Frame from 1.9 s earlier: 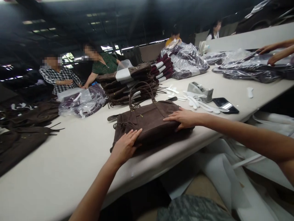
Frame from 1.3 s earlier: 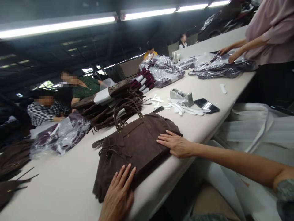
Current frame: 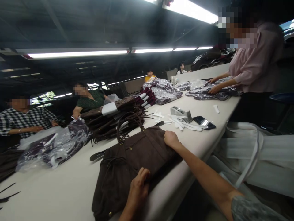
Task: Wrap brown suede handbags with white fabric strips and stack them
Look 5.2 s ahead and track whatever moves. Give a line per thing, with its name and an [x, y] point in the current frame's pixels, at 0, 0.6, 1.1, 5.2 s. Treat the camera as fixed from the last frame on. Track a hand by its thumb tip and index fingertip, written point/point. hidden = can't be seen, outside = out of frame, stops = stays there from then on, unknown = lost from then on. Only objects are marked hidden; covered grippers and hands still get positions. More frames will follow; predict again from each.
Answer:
brown suede handbag: [134, 166] [136, 166] hidden [136, 155]
left hand: [145, 184]/[149, 183] [154, 179]/[150, 183] [148, 164]/[144, 169] unknown

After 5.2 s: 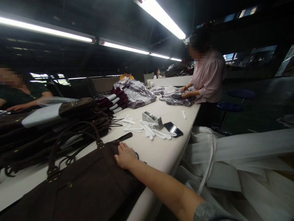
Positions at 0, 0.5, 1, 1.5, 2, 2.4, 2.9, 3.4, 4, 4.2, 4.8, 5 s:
brown suede handbag: [83, 190] [83, 190] [83, 190] [83, 190] outside outside outside outside outside outside [95, 209] [101, 203]
right hand: [115, 156]/[118, 146] [114, 157]/[118, 147] [115, 159]/[118, 148] [120, 160]/[121, 154] [138, 156]/[142, 160] [138, 156]/[146, 164] [147, 168]/[143, 154] [142, 170]/[139, 165] [128, 190]/[118, 181] [135, 194]/[123, 184] [135, 197]/[120, 195] unknown

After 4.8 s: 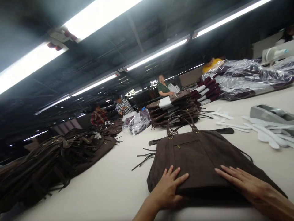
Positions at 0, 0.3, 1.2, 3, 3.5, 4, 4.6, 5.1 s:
brown suede handbag: [200, 165] [202, 166] [186, 159] stops
left hand: [184, 203]/[187, 175] [177, 191]/[188, 179] [173, 185]/[186, 181] unknown

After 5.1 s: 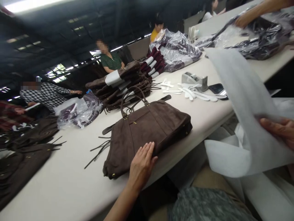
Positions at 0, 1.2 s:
left hand: [152, 155]/[154, 143] [147, 157]/[154, 151]

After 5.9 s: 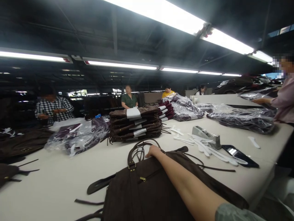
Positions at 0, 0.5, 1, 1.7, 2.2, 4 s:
brown suede handbag: [158, 190] [158, 197] stops
white fabric strip: hidden [153, 138] [152, 149] [151, 173] [160, 172] [161, 177]
right hand: [144, 159]/[148, 151] [150, 130]/[151, 131] unknown

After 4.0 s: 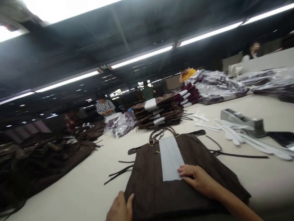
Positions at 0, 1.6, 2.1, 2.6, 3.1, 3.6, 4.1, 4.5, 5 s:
white fabric strip: [171, 158] hidden hidden [173, 156] [174, 162] outside [179, 177] [176, 173] [173, 139]
left hand: [127, 196]/[126, 198] [128, 192]/[126, 194] [143, 182]/[145, 172] [179, 173]/[183, 168] [178, 171]/[184, 168] [177, 171]/[183, 168] [175, 171]/[176, 169] [171, 165]/[171, 170] unknown

